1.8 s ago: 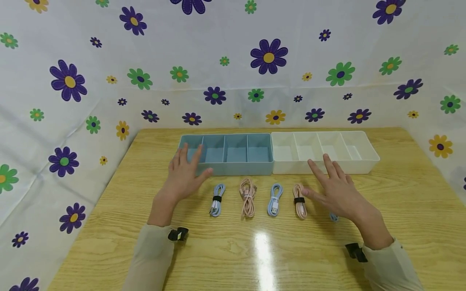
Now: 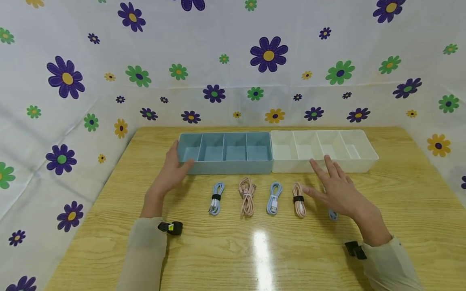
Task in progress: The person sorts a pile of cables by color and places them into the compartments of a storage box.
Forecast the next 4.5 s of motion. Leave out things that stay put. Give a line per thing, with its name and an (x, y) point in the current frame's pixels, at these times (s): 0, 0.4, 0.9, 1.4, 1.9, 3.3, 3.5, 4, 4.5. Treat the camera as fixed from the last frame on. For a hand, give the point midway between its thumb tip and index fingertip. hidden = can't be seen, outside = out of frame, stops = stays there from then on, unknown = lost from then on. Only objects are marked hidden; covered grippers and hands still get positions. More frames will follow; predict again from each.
coiled light blue cable: (332, 213) (332, 213) (332, 213) (332, 213) (332, 213) (333, 200) stops
right hand: (296, 172) (297, 172) (300, 172) (304, 173) (308, 181) (311, 195) (311, 195) (311, 191) (312, 191)

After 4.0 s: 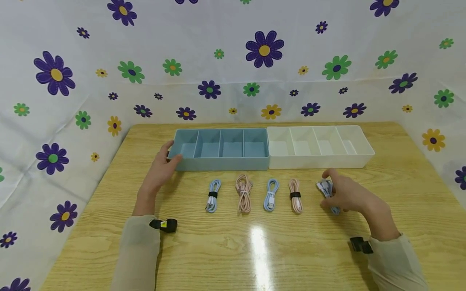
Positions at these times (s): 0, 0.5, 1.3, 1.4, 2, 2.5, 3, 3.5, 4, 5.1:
coiled light blue cable: (329, 195) (330, 195) (329, 182) (329, 179) (328, 166) (331, 162) (328, 163) (321, 164) (314, 164) (288, 150)
right hand: (308, 187) (308, 187) (312, 173) (312, 171) (316, 159) (317, 155) (312, 158) (307, 158) (300, 156) (278, 144)

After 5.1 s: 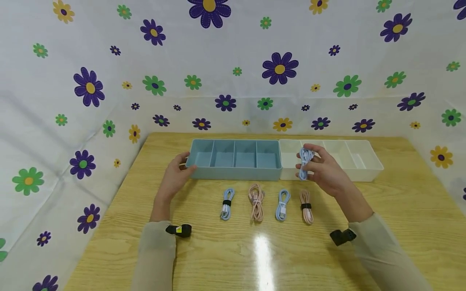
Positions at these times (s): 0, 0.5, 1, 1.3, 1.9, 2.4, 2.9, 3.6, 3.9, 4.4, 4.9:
coiled light blue cable: (305, 163) (302, 161) (297, 162) (295, 161) (293, 157) (286, 151) (280, 153) (274, 150) (271, 149) (269, 150) (268, 152)
right hand: (291, 155) (289, 154) (285, 154) (283, 153) (282, 149) (274, 144) (271, 137) (270, 131) (268, 133) stops

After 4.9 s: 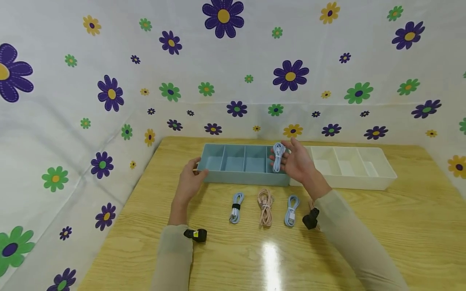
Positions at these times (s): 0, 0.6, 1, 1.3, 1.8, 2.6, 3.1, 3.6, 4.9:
coiled light blue cable: (278, 157) (277, 157) (276, 158) (275, 159) (273, 159) (272, 159) stops
right hand: (277, 140) (275, 140) (270, 144) (269, 146) (265, 146) stops

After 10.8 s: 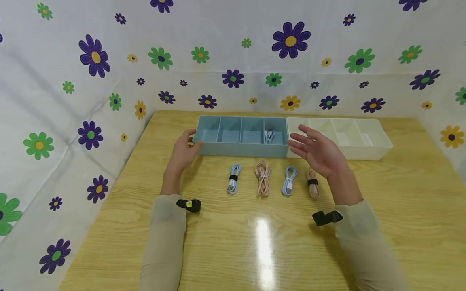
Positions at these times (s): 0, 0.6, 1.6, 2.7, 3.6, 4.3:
right hand: (290, 129) (293, 134) (292, 144) (281, 162) (276, 167) (274, 169)

